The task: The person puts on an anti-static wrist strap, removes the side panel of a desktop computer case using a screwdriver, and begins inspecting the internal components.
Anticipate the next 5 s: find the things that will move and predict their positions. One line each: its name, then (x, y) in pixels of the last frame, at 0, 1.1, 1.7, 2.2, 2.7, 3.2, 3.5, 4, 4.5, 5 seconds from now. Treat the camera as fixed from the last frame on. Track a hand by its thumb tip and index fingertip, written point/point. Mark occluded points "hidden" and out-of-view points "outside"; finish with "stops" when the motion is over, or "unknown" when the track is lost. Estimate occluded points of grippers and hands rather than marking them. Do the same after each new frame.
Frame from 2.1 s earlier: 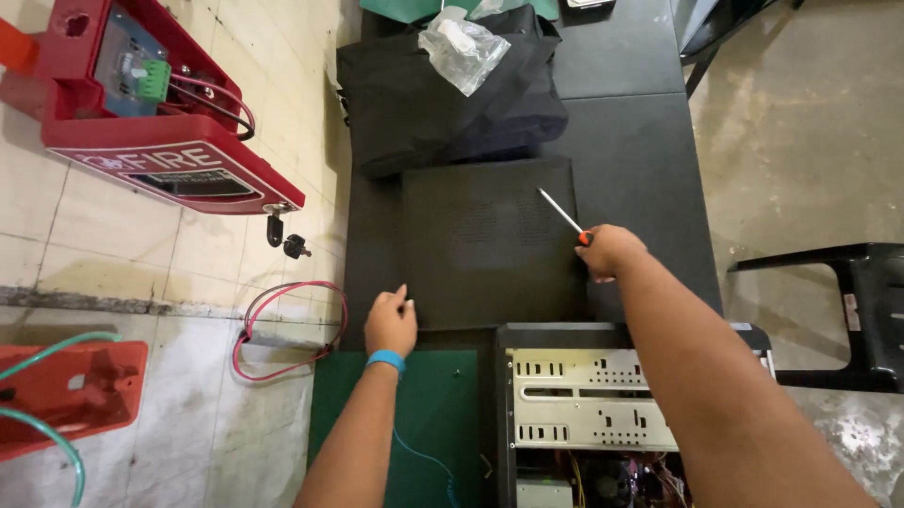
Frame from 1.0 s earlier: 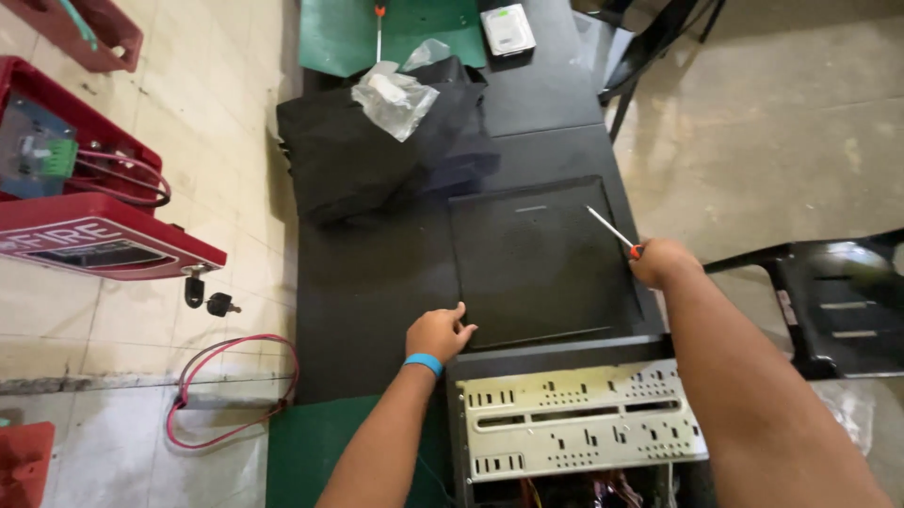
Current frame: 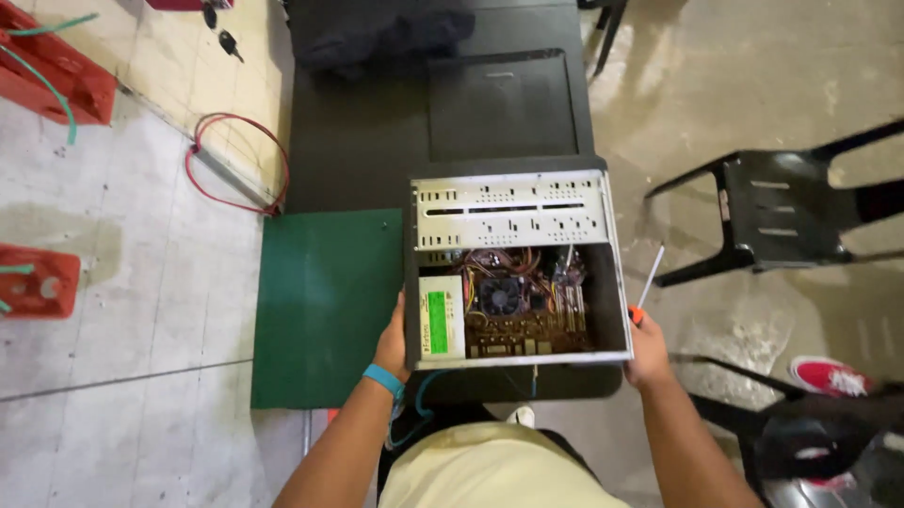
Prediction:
orange and black screwdriver: (641, 302) (652, 436) (647, 416) (448, 388) (345, 311) (352, 310) stops
left hand: (404, 290)/(418, 294) (578, 305)/(552, 279) (564, 359)/(561, 370) (478, 401)/(468, 356) (357, 321)/(351, 323) (362, 322)/(349, 314) (362, 323)/(349, 313) (412, 293)/(405, 273) stops
right hand: (614, 310)/(611, 316) (635, 437)/(625, 443) (626, 425)/(625, 433) (468, 414)/(449, 393) (556, 341)/(542, 336) (611, 312)/(615, 299) (615, 314)/(614, 300) (619, 294)/(619, 278) (623, 295)/(620, 278) (612, 294)/(620, 273)

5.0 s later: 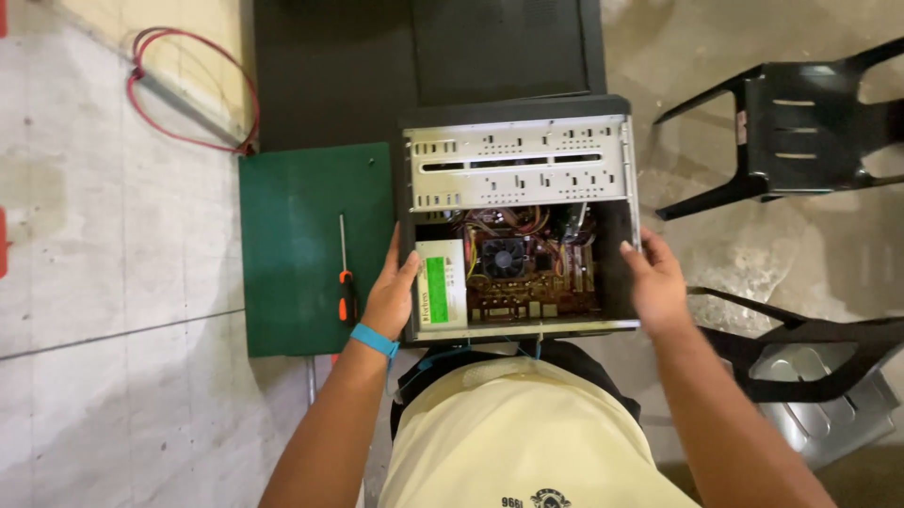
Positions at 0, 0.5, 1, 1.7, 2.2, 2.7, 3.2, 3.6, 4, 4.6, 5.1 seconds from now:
left hand: (412, 256)/(398, 226) (410, 255)/(396, 225) (413, 255)/(399, 224) (469, 267)/(471, 249) (466, 263)/(471, 250) (464, 264)/(473, 249) (531, 276)/(539, 269) (610, 277)/(608, 252) (587, 260)/(589, 233) (597, 255)/(593, 228) (595, 261)/(596, 240)
right hand: (624, 248)/(634, 225) (555, 231)/(587, 214) (576, 231)/(580, 231) (572, 230)/(579, 236) (571, 231)/(586, 229) (645, 269)/(637, 256) (634, 284)/(629, 259) stops

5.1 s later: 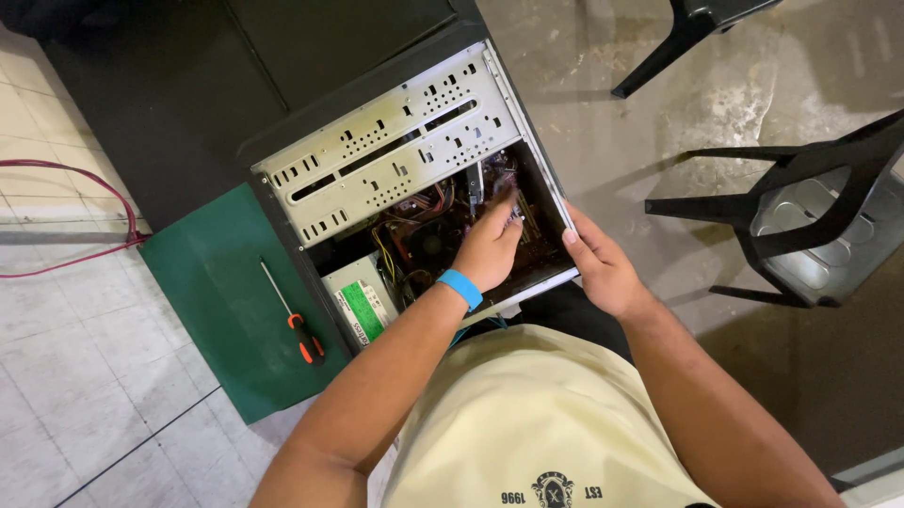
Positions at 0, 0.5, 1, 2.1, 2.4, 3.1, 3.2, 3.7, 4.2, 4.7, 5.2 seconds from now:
left hand: (520, 218)/(517, 190) (525, 261)/(527, 234) (515, 251)/(528, 238) (321, 277)/(314, 248) (322, 290)/(283, 255) stops
right hand: (560, 233)/(548, 198) (564, 232)/(552, 197) (562, 229)/(550, 194) (581, 231)/(579, 226) (406, 261)/(410, 268) (402, 216)/(402, 221) (400, 217)/(401, 221) (447, 283)/(453, 287) (447, 271)/(452, 278) (471, 215)/(500, 194) (486, 195)/(506, 174)

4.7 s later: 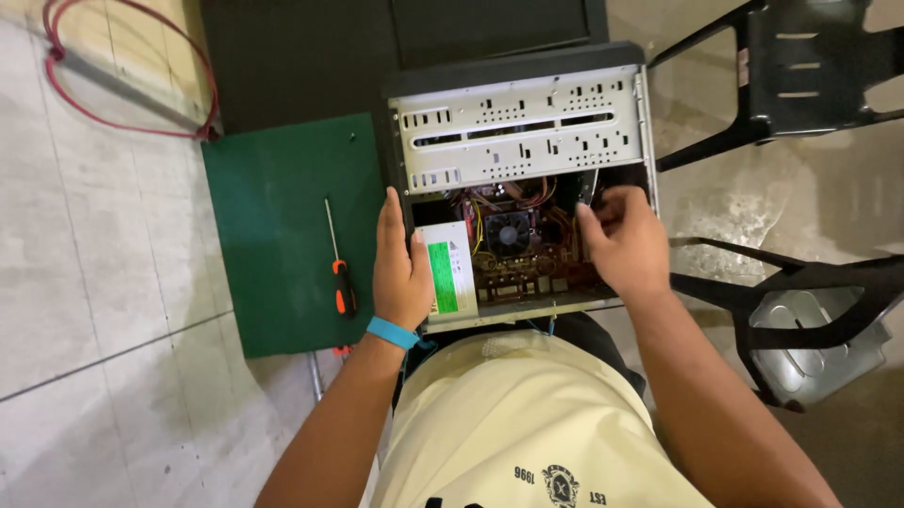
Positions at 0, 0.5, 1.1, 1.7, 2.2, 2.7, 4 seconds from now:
left hand: (411, 234)/(387, 189) (413, 237)/(388, 189) (423, 235)/(393, 181) (536, 192)/(550, 177) (584, 187)/(600, 174) (576, 191)/(598, 185) (576, 190)/(598, 183)
right hand: (575, 213)/(603, 203) (589, 200)/(608, 188) (635, 225)/(628, 210) (595, 242)/(595, 241) (579, 230)/(587, 218) (575, 219)/(586, 218) (582, 222)/(591, 233)

